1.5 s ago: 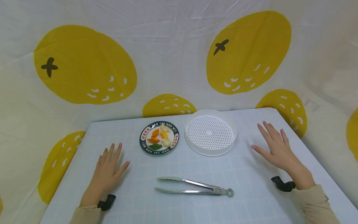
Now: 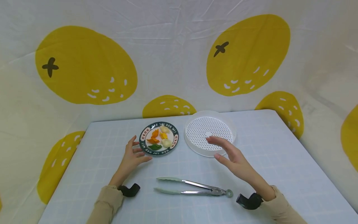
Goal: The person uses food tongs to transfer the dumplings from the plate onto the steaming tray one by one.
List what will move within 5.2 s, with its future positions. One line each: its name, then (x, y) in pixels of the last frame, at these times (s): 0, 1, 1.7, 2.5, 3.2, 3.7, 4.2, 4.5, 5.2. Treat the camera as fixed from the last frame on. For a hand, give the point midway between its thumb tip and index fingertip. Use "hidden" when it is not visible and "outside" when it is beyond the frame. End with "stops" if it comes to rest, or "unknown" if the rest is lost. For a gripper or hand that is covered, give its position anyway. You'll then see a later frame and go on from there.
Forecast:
metal tongs with pale green tips: (194, 189) (194, 189) (191, 186) (191, 186) (190, 183) (188, 168) (182, 146) (180, 142) (179, 147)
right hand: (212, 147) (188, 176) (185, 190) (185, 191) (183, 187) (182, 171) (178, 148) (176, 144) (175, 148)

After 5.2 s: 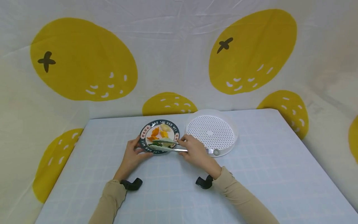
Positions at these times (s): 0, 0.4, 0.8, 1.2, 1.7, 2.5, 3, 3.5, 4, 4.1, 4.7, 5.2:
metal tongs with pale green tips: (180, 147) (179, 148) (179, 149) (178, 151) (178, 151) (192, 141) (207, 132) (222, 126) (231, 126) stops
green dumpling: (156, 144) (156, 144) (156, 144) (154, 146) (154, 145) (167, 131) (182, 120) (199, 113) (210, 114) (210, 115) (209, 121) (209, 121)
right hand: (176, 148) (175, 149) (175, 150) (174, 152) (174, 152) (188, 142) (203, 133) (219, 126) (230, 125) (230, 125) (230, 128) (230, 128)

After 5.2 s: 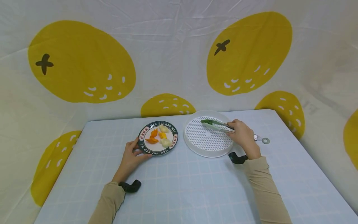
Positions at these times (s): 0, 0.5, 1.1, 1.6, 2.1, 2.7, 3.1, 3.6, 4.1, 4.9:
metal tongs with pale green tips: (229, 129) (231, 127) (225, 125) (214, 127) (203, 133) (193, 143) (191, 146) (189, 147) (189, 147) (198, 139)
cream-white dumpling: (166, 142) (166, 142) (166, 142) (166, 142) (166, 142) (166, 142) (166, 142) (166, 142) (165, 143) (172, 132)
right hand: (229, 129) (229, 127) (222, 123) (209, 126) (198, 133) (188, 145) (187, 148) (185, 150) (185, 150) (194, 141)

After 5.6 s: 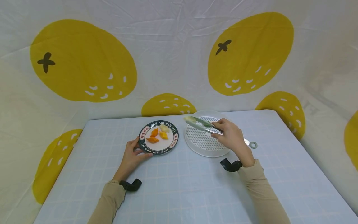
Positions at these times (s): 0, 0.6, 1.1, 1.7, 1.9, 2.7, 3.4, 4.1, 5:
metal tongs with pale green tips: (216, 130) (221, 131) (222, 134) (223, 134) (223, 134) (221, 132) (207, 130) (191, 130) (183, 131)
cream-white dumpling: (190, 119) (196, 123) (197, 127) stops
right hand: (212, 130) (218, 131) (219, 134) (220, 135) (220, 135) (216, 132) (203, 130) (186, 130) (180, 134)

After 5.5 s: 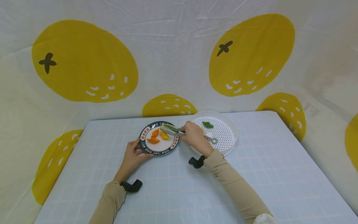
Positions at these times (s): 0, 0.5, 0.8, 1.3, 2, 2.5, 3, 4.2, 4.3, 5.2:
metal tongs with pale green tips: (184, 133) (184, 131) (190, 130) (207, 127) (235, 134) (231, 141) (231, 141) (230, 138) (229, 138) (205, 132)
cream-white dumpling: (164, 128) (164, 126) (167, 124) (179, 120) (205, 129) (203, 138) stops
right hand: (181, 136) (181, 132) (185, 132) (202, 128) (230, 136) (226, 142) (225, 142) (225, 139) (224, 138) (200, 132)

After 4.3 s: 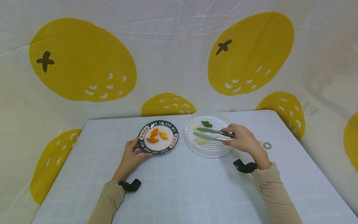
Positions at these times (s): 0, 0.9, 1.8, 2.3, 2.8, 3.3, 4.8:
metal tongs with pale green tips: (228, 137) (204, 131) (186, 138) (182, 143) (182, 144) (183, 143) (207, 133)
yellow dumpling: (163, 135) (163, 135) (163, 135) (163, 135) (164, 134) (164, 134) (179, 124)
right hand: (223, 138) (199, 131) (181, 140) (179, 145) (178, 146) (180, 145) (201, 133)

